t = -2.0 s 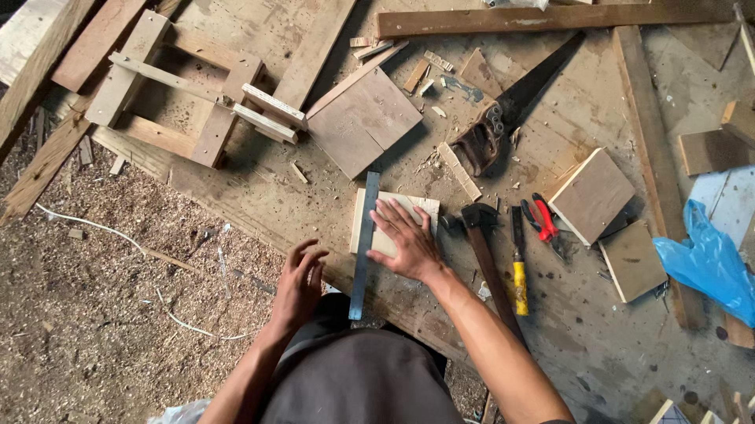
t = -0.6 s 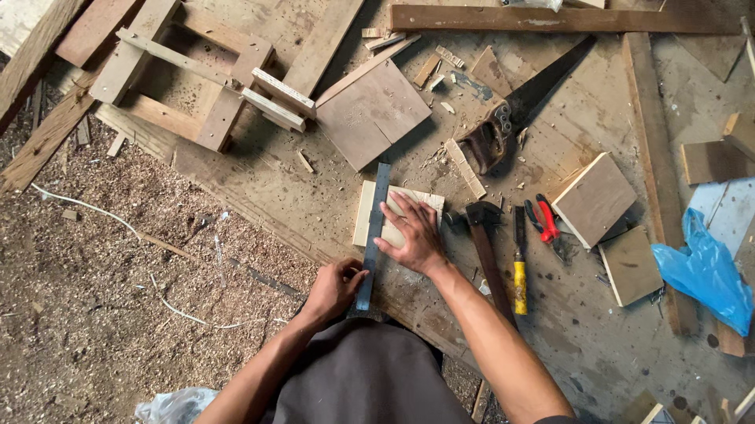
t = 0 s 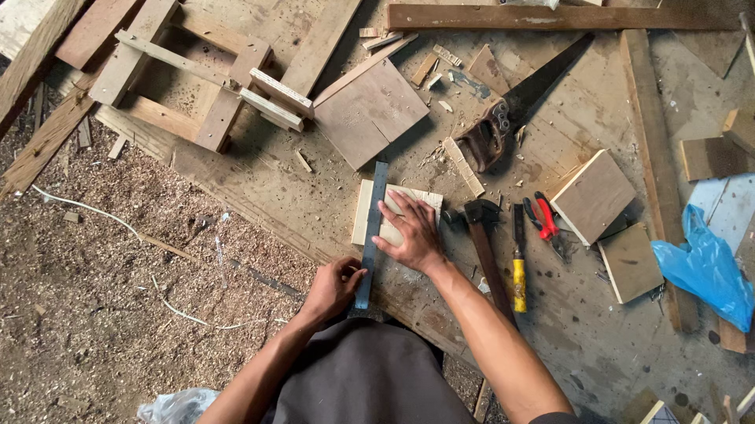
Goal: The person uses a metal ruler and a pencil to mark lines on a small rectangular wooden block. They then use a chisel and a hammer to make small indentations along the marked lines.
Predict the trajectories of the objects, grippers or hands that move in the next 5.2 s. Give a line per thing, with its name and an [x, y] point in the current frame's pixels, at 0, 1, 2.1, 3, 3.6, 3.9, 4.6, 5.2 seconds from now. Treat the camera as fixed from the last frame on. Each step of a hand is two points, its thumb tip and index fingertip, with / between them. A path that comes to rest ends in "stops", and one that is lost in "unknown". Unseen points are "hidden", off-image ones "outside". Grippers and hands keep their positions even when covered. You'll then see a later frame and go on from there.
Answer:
small thin pencil: hidden hidden hidden hidden [408, 236] [398, 231] [392, 231] [390, 231]
left hand: [364, 272]/[363, 269] [350, 256]/[346, 263] [369, 238]/[372, 201] [368, 243]/[375, 198] [367, 241]/[376, 200] [369, 253]/[375, 198] stops
right hand: [375, 242]/[380, 204] [373, 245]/[380, 205] [401, 221]/[410, 204] [496, 228]/[500, 225] [399, 231]/[397, 227] [391, 226]/[391, 220] stops

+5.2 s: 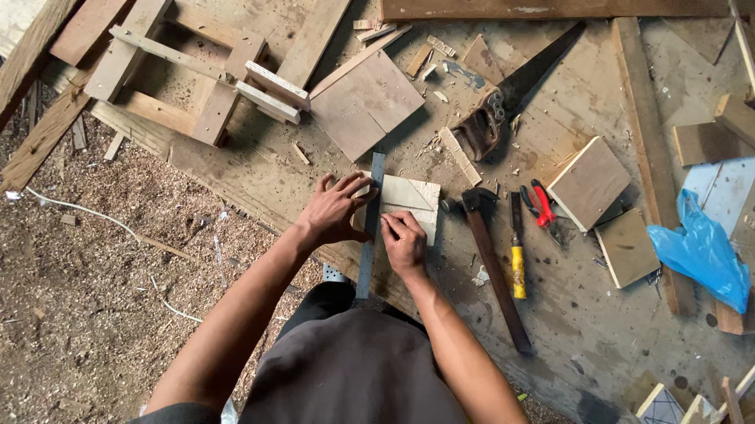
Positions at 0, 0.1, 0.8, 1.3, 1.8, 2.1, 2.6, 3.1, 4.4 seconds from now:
small thin pencil: [388, 223] [388, 222] [386, 224] [385, 231] [386, 237] [385, 238] [386, 236] [386, 233] [389, 217]
right hand: [384, 221]/[385, 213] [384, 220]/[385, 213] [382, 221]/[382, 216] [382, 231]/[381, 226] [384, 235]/[381, 231] [384, 236]/[382, 233] [383, 234]/[382, 228] [382, 233]/[382, 230] [385, 219]/[384, 215]

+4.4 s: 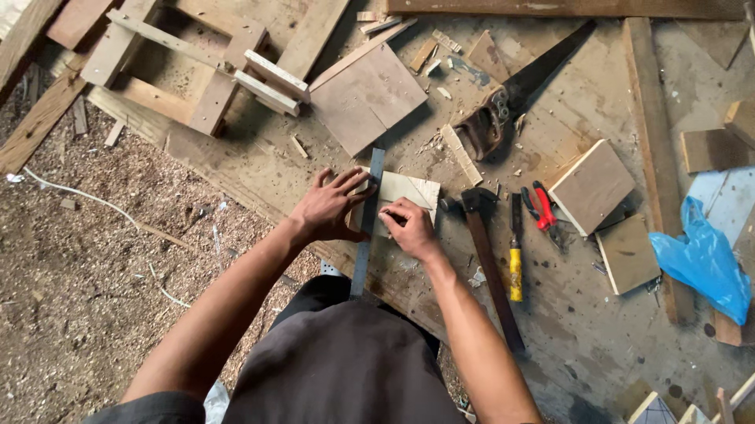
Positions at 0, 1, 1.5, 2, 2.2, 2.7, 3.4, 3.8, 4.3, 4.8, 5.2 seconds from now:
metal ruler: [367, 223] [366, 222] [367, 222] [367, 223] [365, 222] [366, 225] [365, 222] [365, 225] [366, 223] [328, 203] [326, 206]
small pale grooved wooden block: [394, 206] [394, 206] [394, 206] [394, 206] [394, 206] [394, 206] [394, 206] [394, 206] [393, 205] [373, 219] [373, 222]
small thin pencil: [386, 213] [386, 190] [387, 189] [388, 183] [388, 178] [389, 184] [384, 187] [382, 205] [409, 204] [413, 216] hidden
left hand: [365, 241]/[373, 185] [365, 244]/[374, 184] [368, 244]/[373, 187] [367, 245]/[373, 187] [366, 245]/[371, 186] [366, 247]/[371, 188] [366, 247]/[373, 187] [365, 247]/[374, 189] [376, 241]/[346, 217] [311, 225]/[308, 230] [331, 240]/[338, 231]
right hand: [383, 215]/[381, 211] [384, 195]/[385, 191] [383, 193]/[383, 191] [384, 186]/[384, 181] [385, 182]/[386, 177] [386, 183]/[385, 175] [381, 188]/[381, 183] [380, 203]/[379, 197] [401, 198]/[402, 194] [420, 209]/[415, 209] [416, 223]/[419, 216]

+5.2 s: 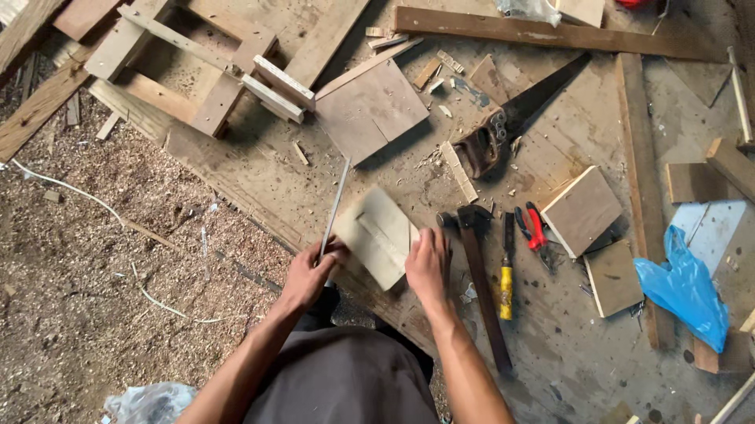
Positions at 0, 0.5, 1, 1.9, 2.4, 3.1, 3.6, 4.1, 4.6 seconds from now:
metal ruler: [332, 218] [330, 226] [383, 275] [409, 248] [380, 230] [383, 236] [384, 247] stops
small pale grooved wooden block: [376, 237] [390, 237] [390, 237] [378, 223] [364, 204] [367, 203] [368, 216] stops
left hand: [335, 252]/[341, 244] [326, 253]/[326, 263] [374, 295]/[359, 281] [350, 262]/[370, 246] [386, 241]/[372, 190] [388, 242]/[373, 182] [388, 252]/[373, 188] stops
right hand: [417, 239]/[421, 234] [431, 266]/[428, 267] [419, 269]/[420, 272] [443, 260]/[442, 272] [392, 264]/[394, 274] [429, 227]/[425, 239] [397, 185]/[396, 180] [393, 178]/[390, 177] [392, 183]/[389, 178]

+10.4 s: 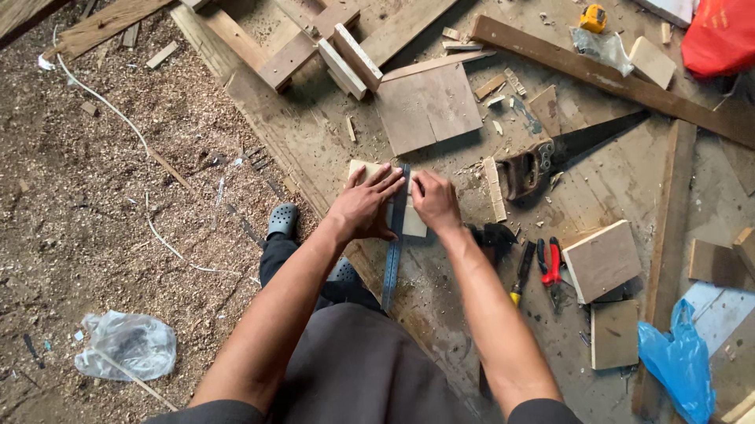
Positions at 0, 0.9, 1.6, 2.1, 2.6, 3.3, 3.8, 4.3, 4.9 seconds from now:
metal ruler: [395, 237] [393, 235] [397, 234] [395, 234] [396, 234] [396, 219] stops
small thin pencil: [415, 180] [411, 196] [425, 187] [417, 180] [413, 195] [425, 213] [420, 210] [420, 219] [417, 220]
left hand: [393, 244]/[404, 176] [394, 244]/[403, 174] [394, 244]/[402, 177] [394, 245]/[402, 176] [392, 243]/[402, 175] [395, 241]/[402, 196] [385, 230]/[400, 199] stops
right hand: [414, 180]/[414, 181] [412, 195]/[414, 197] [418, 187]/[421, 185] [415, 181]/[416, 179] [412, 194]/[414, 194] [421, 213]/[424, 208] [417, 209]/[417, 203] [420, 218]/[420, 214] [415, 222]/[418, 218]

